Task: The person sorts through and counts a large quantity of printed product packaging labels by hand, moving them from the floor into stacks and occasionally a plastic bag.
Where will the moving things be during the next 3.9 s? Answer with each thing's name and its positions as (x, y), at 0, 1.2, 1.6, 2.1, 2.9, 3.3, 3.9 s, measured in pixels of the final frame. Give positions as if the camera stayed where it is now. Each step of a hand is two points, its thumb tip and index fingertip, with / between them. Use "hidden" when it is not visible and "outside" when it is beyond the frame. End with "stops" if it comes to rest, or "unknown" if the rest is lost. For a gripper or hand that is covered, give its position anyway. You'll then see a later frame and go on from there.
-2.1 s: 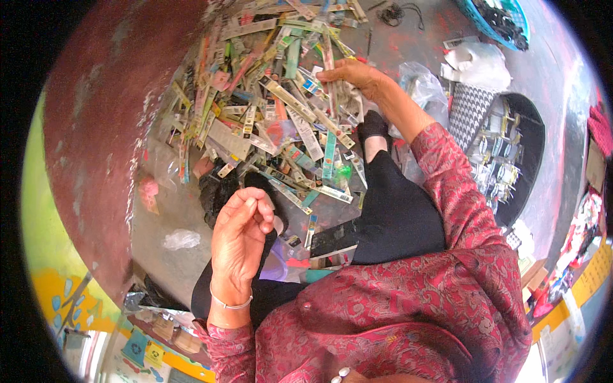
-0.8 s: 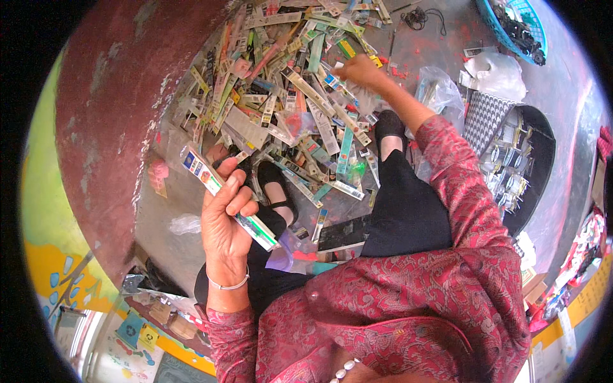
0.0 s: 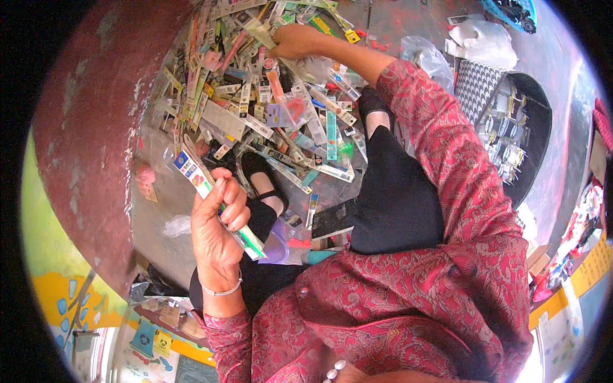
bunch of long narrow printed packets: (218, 203) (226, 197) (224, 201) (220, 202) (228, 162) (229, 164) (216, 184)
crumpled grey-white cloth rag: (311, 67) (354, 92) (302, 65) (295, 101) (311, 161) (296, 167) (309, 89)
left hand: (217, 180)/(225, 167) (222, 169)/(234, 163) (228, 174)/(237, 170) (221, 178)/(230, 171) (220, 148)/(221, 149) (223, 154)/(221, 148) (199, 161)/(206, 155)
right hand: (265, 58)/(282, 50) (327, 83)/(340, 70) (281, 41)/(296, 42) (267, 88)/(277, 82) (266, 171)/(267, 167) (245, 168)/(247, 158) (273, 67)/(281, 68)

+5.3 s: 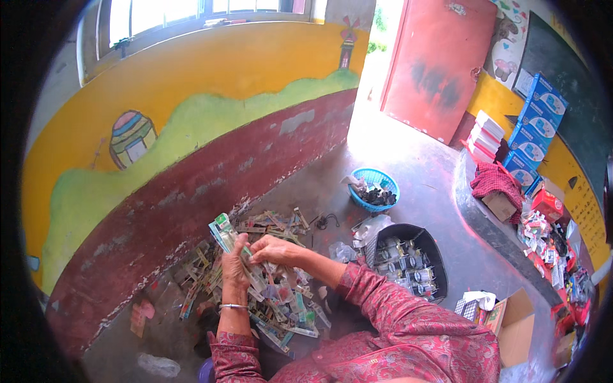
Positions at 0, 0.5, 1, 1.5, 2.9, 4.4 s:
bunch of long narrow printed packets: (235, 247) (246, 245) (272, 274) (267, 267) (264, 250) (263, 252)
crumpled grey-white cloth rag: (272, 269) (289, 247) (289, 250) (288, 254) (297, 208) (295, 247)
left hand: (236, 234)/(241, 236) (249, 235)/(259, 235) (290, 274)/(291, 266) (277, 265)/(282, 262) (272, 254)/(272, 250) (260, 251)/(273, 254)
right hand: (253, 260)/(259, 263) (269, 229)/(270, 235) (255, 233)/(255, 228) (261, 249)/(262, 251) (297, 180)/(295, 186) (264, 231)/(268, 236)

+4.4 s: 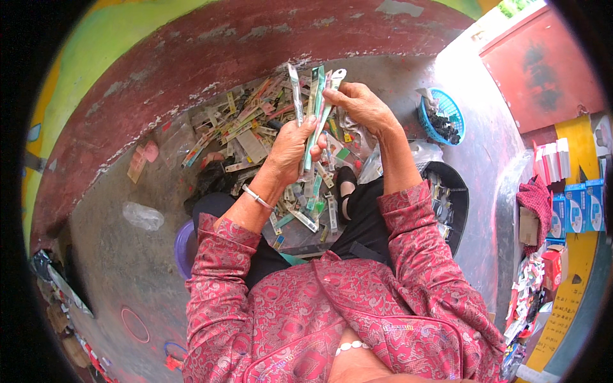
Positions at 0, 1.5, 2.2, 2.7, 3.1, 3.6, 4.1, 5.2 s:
bunch of long narrow printed packets: (312, 117) (314, 121) (310, 122) (307, 116) (312, 123) (300, 124) (301, 139) (301, 128)
crumpled grey-white cloth rag: (354, 129) (343, 130) (344, 131) (347, 122) (351, 115) (355, 105) hidden (308, 106)
left hand: (310, 115)/(324, 126) (305, 119)/(325, 125) (316, 126)/(324, 128) (316, 130)/(318, 125) (325, 143)/(320, 137) (310, 139)/(310, 130) (317, 143)/(313, 134) (314, 142)/(315, 137)
right hand: (326, 93)/(326, 101) (325, 100)/(321, 96) (324, 102)/(321, 98) (320, 102)/(320, 100) (313, 97)/(320, 85) (373, 68)/(368, 71) (303, 93)/(318, 77) (303, 105)/(313, 72)

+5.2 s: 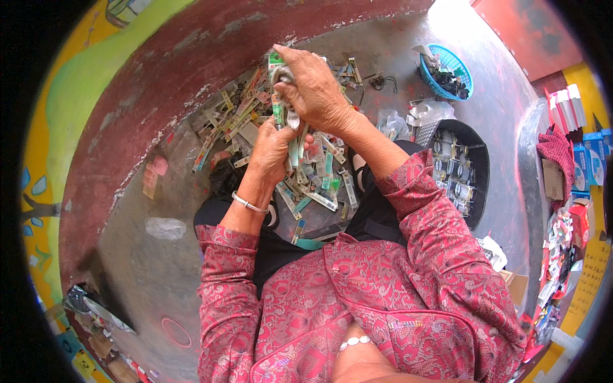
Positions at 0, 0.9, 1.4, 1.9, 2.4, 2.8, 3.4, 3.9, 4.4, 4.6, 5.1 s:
bunch of long narrow printed packets: (285, 110) (290, 107) (283, 103) (290, 110) (288, 108) (289, 114) (289, 106) (292, 124) (288, 118) (306, 134) (288, 109)
crumpled grey-white cloth rag: (285, 86) (349, 56) (330, 53) (324, 112) (305, 100) (287, 90) (293, 73) (284, 78) (290, 66) (292, 91) (326, 62)
left hand: (302, 121)/(304, 116) (297, 123)/(300, 116) (293, 118)/(297, 111) (282, 107)/(308, 109) (292, 117)/(305, 109) (301, 118)/(308, 120) (296, 112)/(305, 111) (304, 125)/(311, 124) (296, 124)/(312, 115) (317, 139)/(323, 140) (296, 116)/(304, 115)
right hand: (281, 86)/(280, 51) (352, 44)/(349, 35) (335, 48)/(330, 37) (289, 85)/(289, 86) (288, 82)/(294, 87) (285, 82)/(288, 69) (307, 71)/(305, 67) (294, 82)/(295, 79) (305, 71)/(302, 65) (298, 77)/(299, 74) (340, 50)/(341, 50)

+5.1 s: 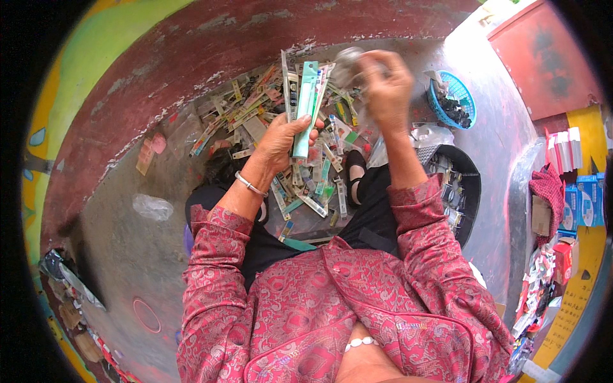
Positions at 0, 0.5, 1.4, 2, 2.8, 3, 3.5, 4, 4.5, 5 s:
bunch of long narrow printed packets: (303, 107) (304, 102) (298, 99) (297, 99) (305, 104) (300, 99) (305, 107) (311, 100) (309, 117) (303, 124)
crumpled grey-white cloth rag: (349, 69) (343, 100) (343, 108) (301, 89) (368, 65) (358, 94) (332, 112) (331, 108) (316, 76) (321, 112)
left hand: (310, 115)/(317, 116) (304, 107)/(318, 107) (297, 104)/(309, 103) (301, 108)/(311, 110) (304, 112)/(313, 119) (298, 107)/(312, 112) (302, 111)/(323, 127) (314, 120)/(322, 118) (319, 138)/(326, 130) (304, 125)/(319, 131)
right hand: (365, 61)/(365, 61) (339, 69)/(337, 76) (323, 76)/(319, 84) (312, 79)/(317, 80) (374, 45)/(377, 53) (359, 57)/(349, 68) (312, 89)/(308, 92) (317, 78)/(316, 83) (328, 64)/(332, 58) (329, 97)/(307, 83)

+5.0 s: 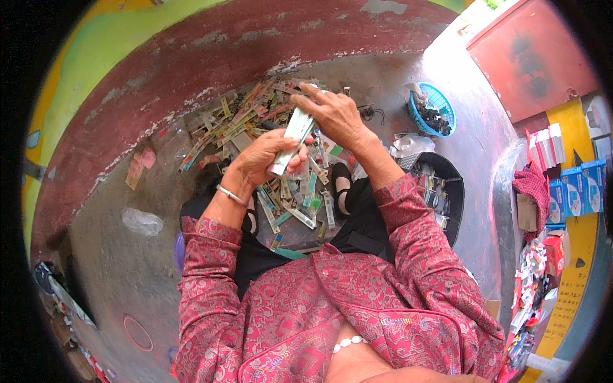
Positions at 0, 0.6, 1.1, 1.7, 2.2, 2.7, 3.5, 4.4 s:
bunch of long narrow printed packets: (295, 134) (291, 95) (271, 105) (309, 128) (297, 119) (294, 111) (294, 114) (299, 118)
crumpled grey-white cloth rag: (312, 123) (317, 164) (325, 163) (332, 86) (341, 133) (349, 127) (343, 110) (351, 81)
left hand: (297, 134)/(310, 140) (297, 118)/(308, 111) (279, 105)/(297, 112) (313, 145)/(325, 149) (307, 124)/(315, 133) (299, 118)/(310, 118) (306, 122)/(317, 120) (304, 126)/(318, 135)
right hand: (318, 110)/(299, 96) (288, 139)/(279, 136) (298, 132)/(297, 137) (340, 64)/(340, 67) (307, 96)/(305, 101) (322, 91)/(317, 93) (326, 83)/(329, 63) (358, 60)/(359, 62)

